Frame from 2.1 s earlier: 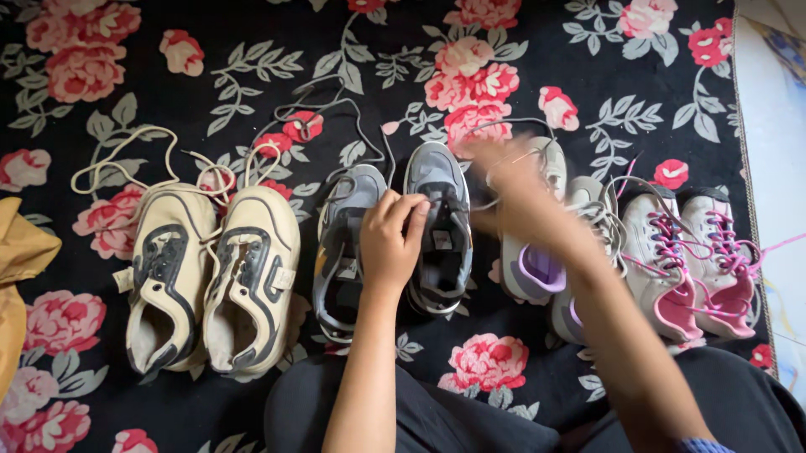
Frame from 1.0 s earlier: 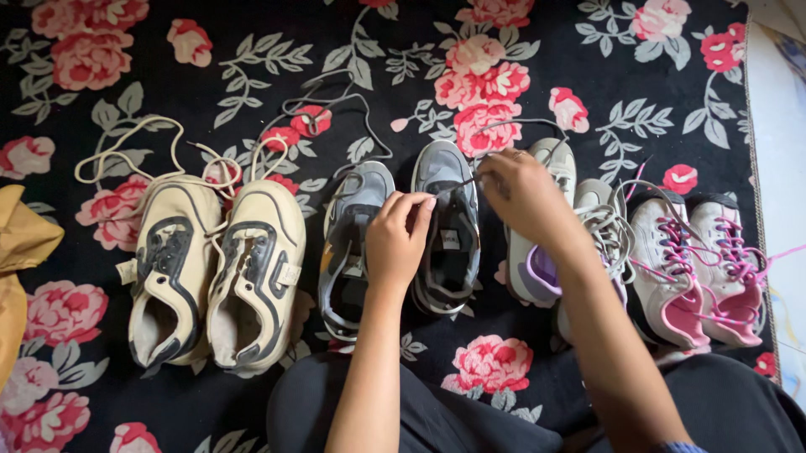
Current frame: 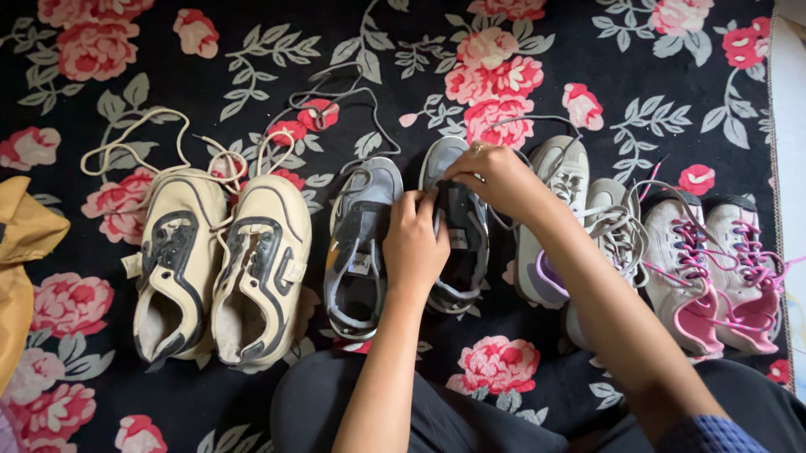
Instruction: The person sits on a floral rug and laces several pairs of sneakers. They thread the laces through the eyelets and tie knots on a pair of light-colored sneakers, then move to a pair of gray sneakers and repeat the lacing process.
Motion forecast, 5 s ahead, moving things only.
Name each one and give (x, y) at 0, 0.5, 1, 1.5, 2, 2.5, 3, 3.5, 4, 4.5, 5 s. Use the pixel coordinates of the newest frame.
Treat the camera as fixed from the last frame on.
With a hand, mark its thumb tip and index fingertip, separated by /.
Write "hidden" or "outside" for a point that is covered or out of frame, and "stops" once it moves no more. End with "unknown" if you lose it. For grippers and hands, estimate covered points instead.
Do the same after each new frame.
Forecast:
gray sneaker: (453, 226) (455, 228) (456, 228) (458, 229) (456, 228) (451, 228) (449, 228) (458, 236) (460, 251) stops
dark gray shoelace: (485, 189) (496, 155) (486, 203) (507, 157) (510, 160) (508, 158) (508, 158) (524, 176) (496, 101) (518, 145) (461, 116)
left hand: (442, 218)/(433, 192) (440, 221)/(433, 195) (433, 210)/(432, 199) (431, 209)/(431, 197) (432, 216)/(439, 190) (436, 209)/(434, 177) (431, 214)/(434, 177) (479, 220)/(450, 171) (499, 108)/(525, 111) (518, 178)/(503, 146) (329, 103)/(326, 109)
right hand: (456, 181)/(446, 172) (439, 190)/(424, 172) (440, 189)/(435, 180) (456, 195)/(437, 185) (448, 205)/(442, 180) (445, 204)/(450, 198) (445, 207)/(446, 202) (559, 135)/(538, 161) (523, 149)/(518, 150) (517, 178)/(513, 164) (619, 125)/(618, 120)

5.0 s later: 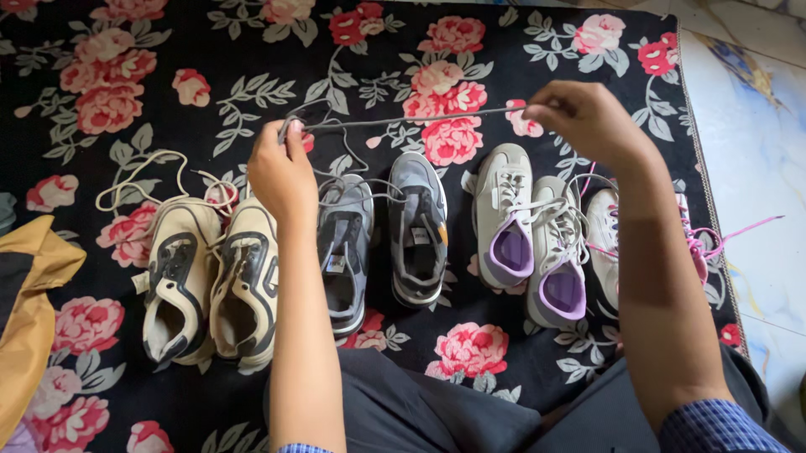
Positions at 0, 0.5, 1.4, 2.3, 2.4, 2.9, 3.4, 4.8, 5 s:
dark gray shoelace: (403, 120) (422, 150) (412, 183) (435, 191) (435, 191) (436, 190) (434, 191) (440, 142) (449, 138)
left hand: (299, 118)/(299, 125) (435, 140)/(430, 153) (426, 185)/(415, 180) (434, 192)/(423, 198) (435, 194)/(424, 198) (431, 192)/(424, 193) (434, 193)/(428, 192) (427, 145)/(429, 140) (448, 135)/(451, 130)
right hand: (529, 114)/(530, 111) (428, 167)/(428, 162) (425, 190)/(438, 166) (448, 195)/(443, 191) (447, 196)/(442, 191) (444, 195)/(444, 189) (440, 192)/(440, 192) (464, 103)/(480, 69) (424, 186)/(423, 156)

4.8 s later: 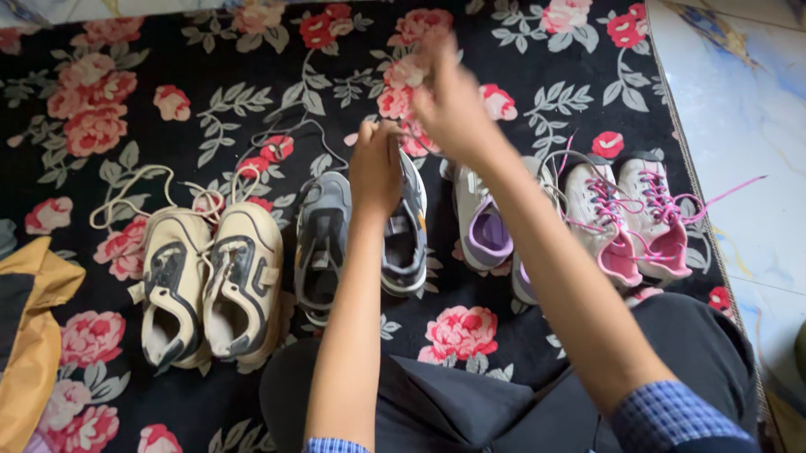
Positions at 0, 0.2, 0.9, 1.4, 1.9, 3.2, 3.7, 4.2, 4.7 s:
gray sneaker: (402, 220) (402, 220) (402, 221) (401, 224) (401, 224) (399, 197) (397, 196) (393, 196) (398, 191)
dark gray shoelace: (403, 133) (413, 128) (396, 93) (412, 115) (426, 135) (393, 165) (393, 166) (415, 133) (402, 155)
left hand: (392, 137)/(395, 132) (409, 125)/(413, 120) (410, 183)/(365, 151) (415, 38)/(417, 18) (419, 121)/(395, 76) (387, 191)/(385, 195) (389, 191)/(388, 188) (384, 193)/(383, 190) (385, 190)/(383, 197)
right hand: (420, 93)/(432, 58) (396, 178)/(393, 149) (381, 106)/(399, 82) unknown

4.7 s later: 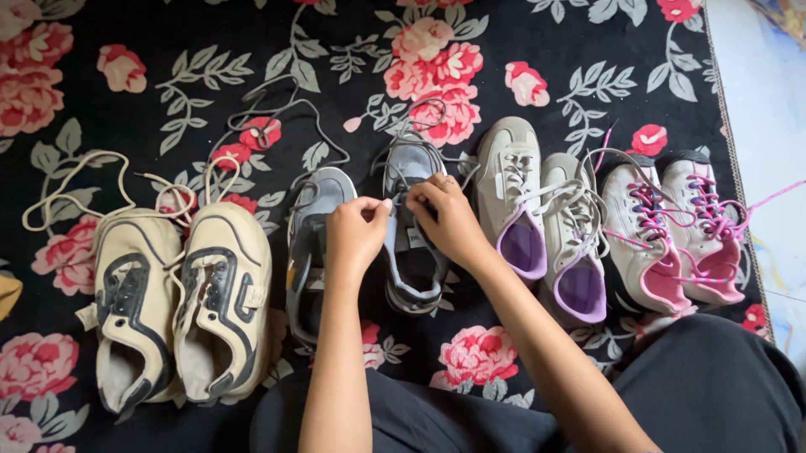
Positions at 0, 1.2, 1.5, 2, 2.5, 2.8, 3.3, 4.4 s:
dark gray shoelace: (411, 164) (410, 165) (405, 162) (411, 180) (439, 141) (414, 195) (414, 193) (392, 159)
left hand: (386, 202)/(382, 209) (390, 197)/(388, 197) (376, 181)/(374, 175) (397, 192)/(410, 177) (406, 197)/(412, 192) (388, 191)/(396, 189) (376, 197)/(380, 174) (379, 181)/(379, 163)
right hand: (410, 207)/(411, 199) (400, 202)/(403, 195) (396, 202)/(396, 186) (414, 194)/(404, 171) (479, 127)/(451, 127) (413, 210)/(406, 180) (440, 197)/(435, 181) (407, 153)/(408, 142)

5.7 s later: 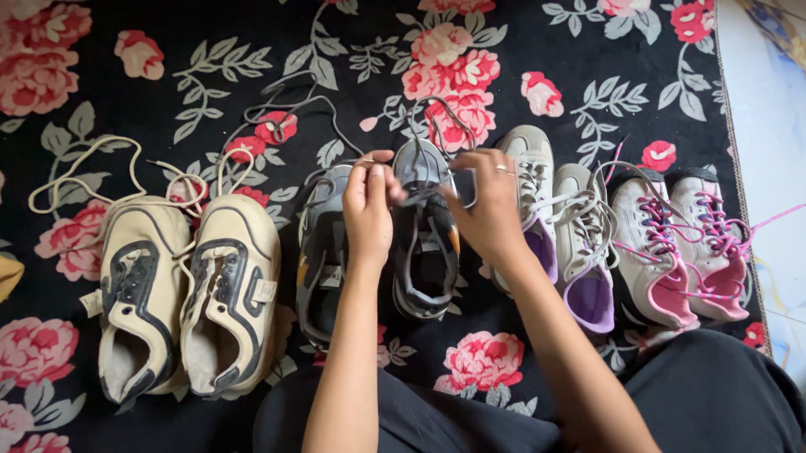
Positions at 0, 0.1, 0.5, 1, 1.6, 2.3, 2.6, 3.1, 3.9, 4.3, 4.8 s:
dark gray shoelace: (428, 182) (427, 183) (436, 185) (434, 182) (433, 179) (438, 183) (444, 194) (471, 189) (449, 191) (422, 191) (421, 189)
left hand: (384, 166)/(400, 162) (391, 166)/(403, 164) (441, 202)/(442, 196) (440, 205)/(437, 208) (441, 200)/(436, 198) (442, 205)/(427, 178) (436, 211)/(423, 180) (421, 209)/(407, 185) (413, 223)/(395, 199) (397, 216)/(396, 207) (398, 217)/(394, 209)
right hand: (447, 188)/(456, 167) (450, 199)/(460, 190) (444, 211)/(452, 196) (462, 215)/(452, 199) (460, 211)/(449, 197) (452, 196)/(448, 199) (515, 162)/(509, 164) (703, 162)/(658, 171) (487, 185)/(490, 177) (432, 205)/(428, 196) (419, 212)/(417, 203)

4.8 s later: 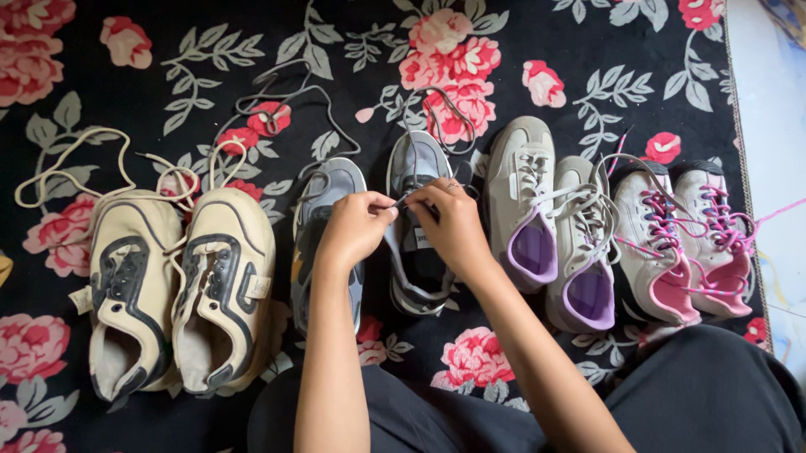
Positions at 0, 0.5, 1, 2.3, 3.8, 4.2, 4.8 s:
dark gray shoelace: (418, 184) (436, 186) (439, 182) (425, 180) stops
left hand: (394, 212)/(391, 204) (403, 213)/(395, 206) (391, 212)/(393, 202) (409, 191)/(408, 171) (438, 207)/(435, 205) (436, 218)/(428, 217) (438, 218)/(429, 217)
right hand: (416, 207)/(414, 198) (511, 162)/(510, 158) (474, 182)/(481, 167) (422, 150)/(417, 150) (461, 217)/(471, 196) (462, 217)/(471, 197) (456, 219)/(464, 200)

